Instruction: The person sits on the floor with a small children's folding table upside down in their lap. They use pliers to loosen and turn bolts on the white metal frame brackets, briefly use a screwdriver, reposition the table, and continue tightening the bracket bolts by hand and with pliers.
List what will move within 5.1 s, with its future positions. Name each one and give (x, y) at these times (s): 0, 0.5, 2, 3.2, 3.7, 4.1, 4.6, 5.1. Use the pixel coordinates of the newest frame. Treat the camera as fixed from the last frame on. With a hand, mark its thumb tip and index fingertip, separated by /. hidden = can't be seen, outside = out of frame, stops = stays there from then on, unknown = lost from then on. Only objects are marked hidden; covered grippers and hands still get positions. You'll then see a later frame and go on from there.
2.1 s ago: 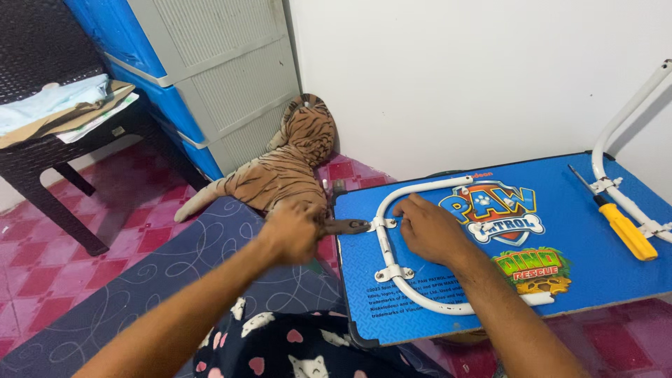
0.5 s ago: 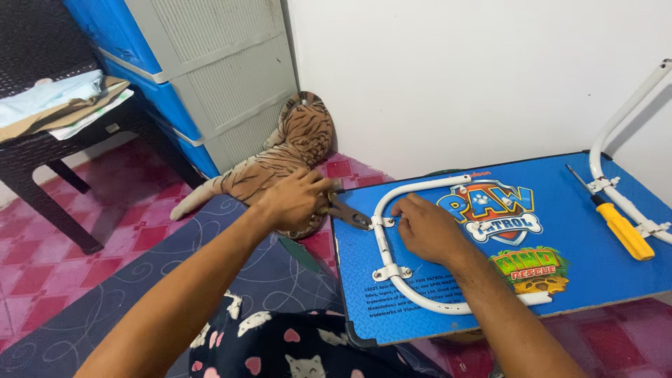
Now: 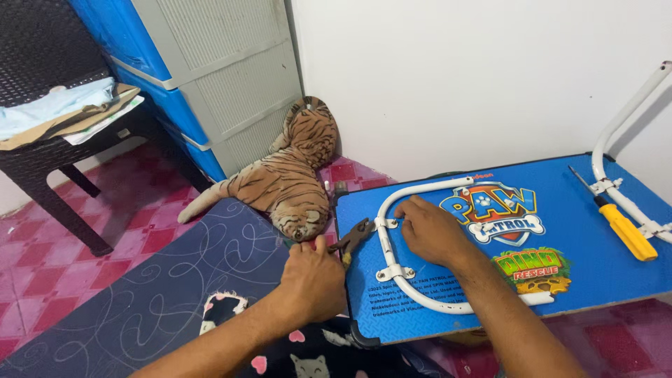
rusty dark pliers: (345, 244) (338, 229) (336, 226) (334, 189) (424, 237) (490, 239) (568, 248) (559, 240)
left hand: (334, 286)/(327, 269) (316, 249)/(322, 238) (310, 244)/(325, 227) (336, 216)/(328, 207) (451, 259)/(435, 234) (413, 288)/(407, 254) (370, 236)/(363, 216) (372, 232)/(368, 216)
right hand: (406, 222)/(400, 216) (407, 222)/(400, 217) (406, 222)/(400, 217) (395, 223)/(400, 215) (416, 200)/(400, 211) (476, 191)/(474, 211) (553, 212)/(567, 213) (537, 202)/(560, 203)

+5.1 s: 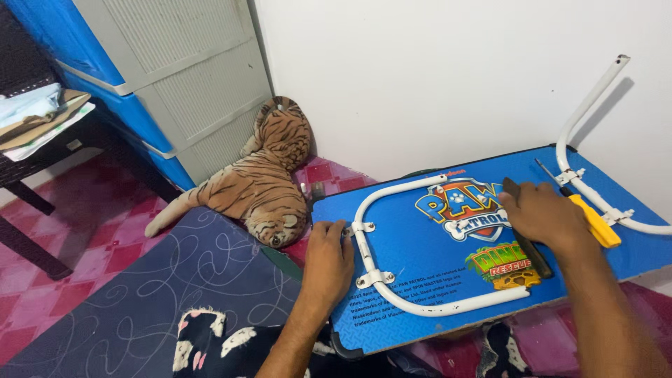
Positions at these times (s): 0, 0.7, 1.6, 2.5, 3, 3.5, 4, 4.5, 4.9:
right hand: (505, 196)/(527, 196) (539, 203)/(538, 202) (534, 207)/(536, 205) (534, 207)/(537, 206) (533, 207)/(537, 206) (533, 208)/(537, 206) (533, 208)/(536, 206) (486, 219)/(499, 197) (365, 262)/(367, 231)

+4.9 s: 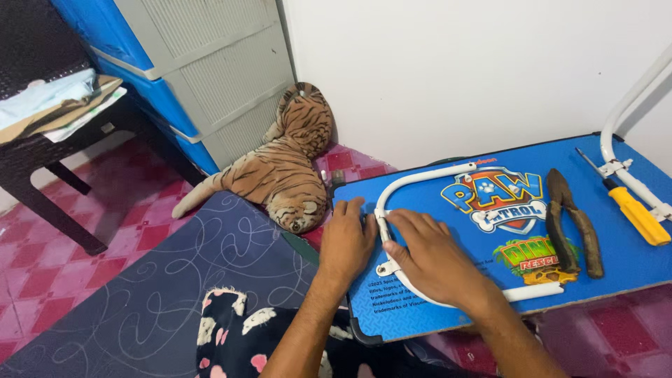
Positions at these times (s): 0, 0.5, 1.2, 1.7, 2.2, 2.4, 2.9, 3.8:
right hand: (387, 248)/(390, 217) (395, 233)/(397, 211) (398, 244)/(400, 215) stops

